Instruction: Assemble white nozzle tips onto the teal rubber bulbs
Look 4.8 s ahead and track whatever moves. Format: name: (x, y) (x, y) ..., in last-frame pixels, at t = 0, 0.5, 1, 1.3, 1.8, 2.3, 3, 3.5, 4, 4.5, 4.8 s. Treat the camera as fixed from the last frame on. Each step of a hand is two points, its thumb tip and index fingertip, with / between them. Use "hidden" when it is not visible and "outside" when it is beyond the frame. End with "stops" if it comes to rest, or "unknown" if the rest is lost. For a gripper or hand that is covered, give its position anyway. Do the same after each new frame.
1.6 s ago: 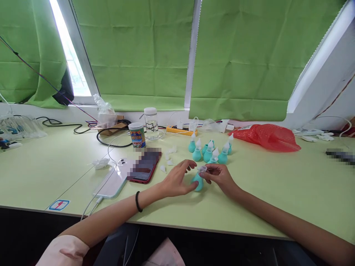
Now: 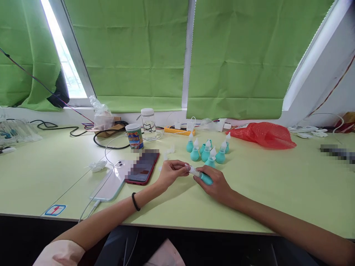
teal rubber bulb: (206, 179) (207, 179) (206, 180) (206, 180) (207, 184) (213, 179) (237, 162) stops
white nozzle tip: (190, 169) (191, 171) (191, 174) (190, 176) (191, 178) (194, 173) (245, 148) (243, 148) stops
clear plastic nozzle connector: (170, 150) (170, 150) (170, 150) (170, 150) (170, 150) (170, 150) hidden hidden hidden (187, 169) (188, 175)
left hand: (191, 168)/(190, 166) (191, 170)/(191, 169) (190, 176)/(193, 174) (190, 179)/(193, 175) (190, 181)/(194, 177) (193, 174)/(197, 169) (169, 152)/(172, 148) (169, 151)/(168, 147) (173, 146)/(173, 139) (189, 162)/(185, 166) (189, 166)/(186, 172)
right hand: (197, 177)/(195, 173) (198, 177)/(195, 170) (198, 180)/(194, 173) (196, 182)/(193, 177) (194, 184)/(192, 183) (199, 181)/(196, 177) (240, 154)/(242, 152) (223, 154)/(223, 150) (185, 174)/(181, 164) (191, 177)/(189, 170) (193, 178)/(189, 174)

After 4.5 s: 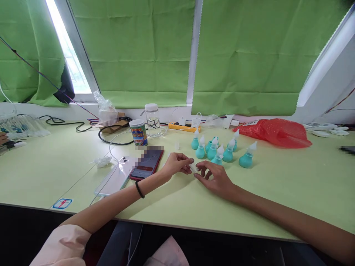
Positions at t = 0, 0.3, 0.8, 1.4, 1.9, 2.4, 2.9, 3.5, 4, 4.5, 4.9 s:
clear plastic nozzle connector: (193, 168) (195, 173) (196, 181) (196, 177) (197, 178) (197, 179) (197, 179) (197, 180) (196, 178) stops
left hand: (195, 160)/(191, 164) (195, 164)/(192, 170) (182, 164)/(182, 166) (193, 169)/(194, 170) (196, 175)/(195, 175) (197, 177)/(198, 176) (198, 178)/(199, 176) (200, 176)/(201, 175) (199, 173)/(201, 174) (198, 174)/(197, 180) (197, 171)/(200, 176)
right hand: (197, 175)/(195, 168) (199, 177)/(194, 173) (198, 180)/(198, 181) (200, 177)/(201, 179) (200, 177)/(202, 180) (201, 178)/(203, 180) (202, 178)/(203, 181) (202, 178)/(202, 182) (199, 177)/(198, 181) (197, 177)/(198, 183) (197, 175)/(198, 180)

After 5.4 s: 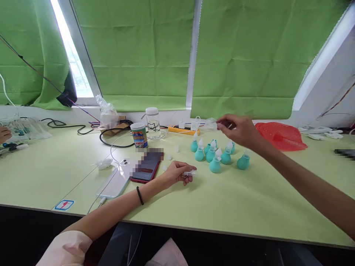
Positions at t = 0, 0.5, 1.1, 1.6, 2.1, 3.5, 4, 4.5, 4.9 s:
teal rubber bulb: hidden (214, 145) (216, 134) (196, 171) (195, 173) (203, 177) (198, 179) (201, 180) (204, 185)
clear plastic nozzle connector: (189, 173) (190, 171) (191, 170) (183, 161) (189, 165) (193, 171) (189, 174) (190, 177) (191, 179)
left hand: (193, 168)/(196, 172) (194, 173)/(198, 168) (194, 175)/(198, 169) (188, 163)/(188, 159) (190, 163)/(193, 163) (193, 165)/(187, 173) (189, 167)/(183, 177) (193, 170)/(185, 180) (195, 175)/(185, 184)
right hand: (219, 128)/(216, 126) (217, 146)/(212, 140) (216, 132)/(214, 130) (204, 174)/(197, 168) (194, 178)/(192, 169) (197, 178)/(197, 174) (198, 179)/(194, 174) (194, 188)/(196, 182) (196, 191)/(197, 186)

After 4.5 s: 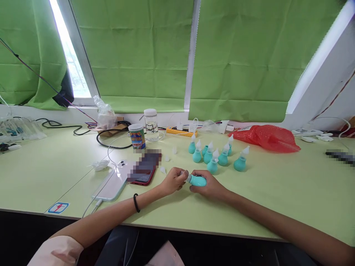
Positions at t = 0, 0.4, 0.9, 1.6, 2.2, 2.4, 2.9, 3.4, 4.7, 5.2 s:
teal rubber bulb: (198, 181) (201, 186) (200, 182) (202, 182) (203, 177) (203, 176) (204, 178) (202, 178) (204, 177) (205, 185)
clear plastic nozzle connector: (187, 178) (188, 180) (189, 174) (191, 176) (193, 173) stops
white nozzle tip: (167, 158) (167, 158) hidden hidden (187, 168) (188, 167) (188, 169) (187, 169) (190, 170) (190, 170)
left hand: (191, 171)/(182, 181) (192, 176)/(183, 185) (179, 156)/(179, 157) (172, 159)/(175, 162) (187, 171)/(187, 167) (188, 170)/(190, 164) (187, 171)/(191, 167) (186, 172)/(191, 168) (188, 167)/(188, 174) (188, 167)/(189, 175)
right hand: (191, 189)/(193, 183) (193, 192)/(194, 187) (192, 180)/(191, 181) (193, 183)/(195, 184) (196, 180)/(199, 182) (197, 179)/(199, 181) (196, 181)/(199, 183) (195, 179)/(198, 181) (194, 179)/(197, 173) (192, 174)/(196, 178)

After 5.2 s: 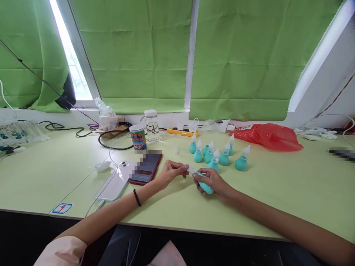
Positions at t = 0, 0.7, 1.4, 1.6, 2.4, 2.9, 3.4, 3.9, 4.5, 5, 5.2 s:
teal rubber bulb: (205, 185) (219, 179) (228, 169) stops
teal rubber bulb: (206, 151) (206, 151) (206, 151) (206, 151) (206, 151) (211, 123) (193, 172) stops
clear plastic nozzle connector: (195, 174) (221, 164) (232, 159) stops
white nozzle tip: (191, 170) (221, 156) (234, 154) stops
clear plastic nozzle connector: (175, 151) (176, 150) (176, 150) (178, 152) (178, 156) (178, 159) (172, 151) (192, 163) (196, 187) (192, 188) (193, 187)
left hand: (189, 167)/(190, 175) (180, 149)/(183, 147) (176, 151)/(178, 148) (180, 153)/(181, 151) (181, 173)/(185, 170) (181, 163)/(185, 158) (176, 151)/(176, 148) (187, 158)/(190, 156) (173, 163)/(172, 166) (190, 177)/(192, 176) (191, 183)/(193, 181)
right hand: (193, 175)/(197, 178) (216, 169)/(214, 167) (229, 161)/(231, 147) (230, 158)/(234, 144) (204, 146)/(205, 143) (211, 124)/(207, 119) (195, 170)/(191, 169) (193, 168)/(189, 162) (198, 192)/(193, 186) stops

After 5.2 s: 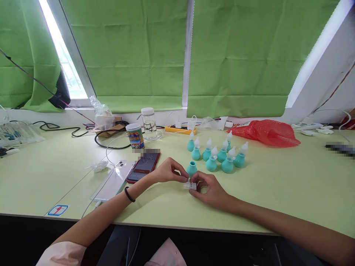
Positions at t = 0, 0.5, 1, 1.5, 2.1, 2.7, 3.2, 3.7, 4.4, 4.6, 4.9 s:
clear plastic nozzle connector: (190, 185) (192, 184) (192, 184) (193, 183) (191, 184) (191, 184) (202, 175) (197, 225) hidden hidden hidden
left hand: (188, 181)/(190, 180) (189, 182)/(192, 181) (189, 182)/(192, 181) (191, 183)/(191, 180) (191, 183)/(192, 180) (190, 179)/(190, 176) (185, 164)/(184, 160) (192, 178)/(191, 159) (190, 173)/(191, 165) stops
right hand: (193, 191)/(191, 186) (193, 189)/(192, 184) (193, 187)/(193, 183) (193, 188)/(192, 184) (191, 190)/(191, 184) (192, 188)/(191, 183) (200, 178)/(200, 174) (196, 179)/(191, 179) outside outside/(159, 261) outside/(173, 261)

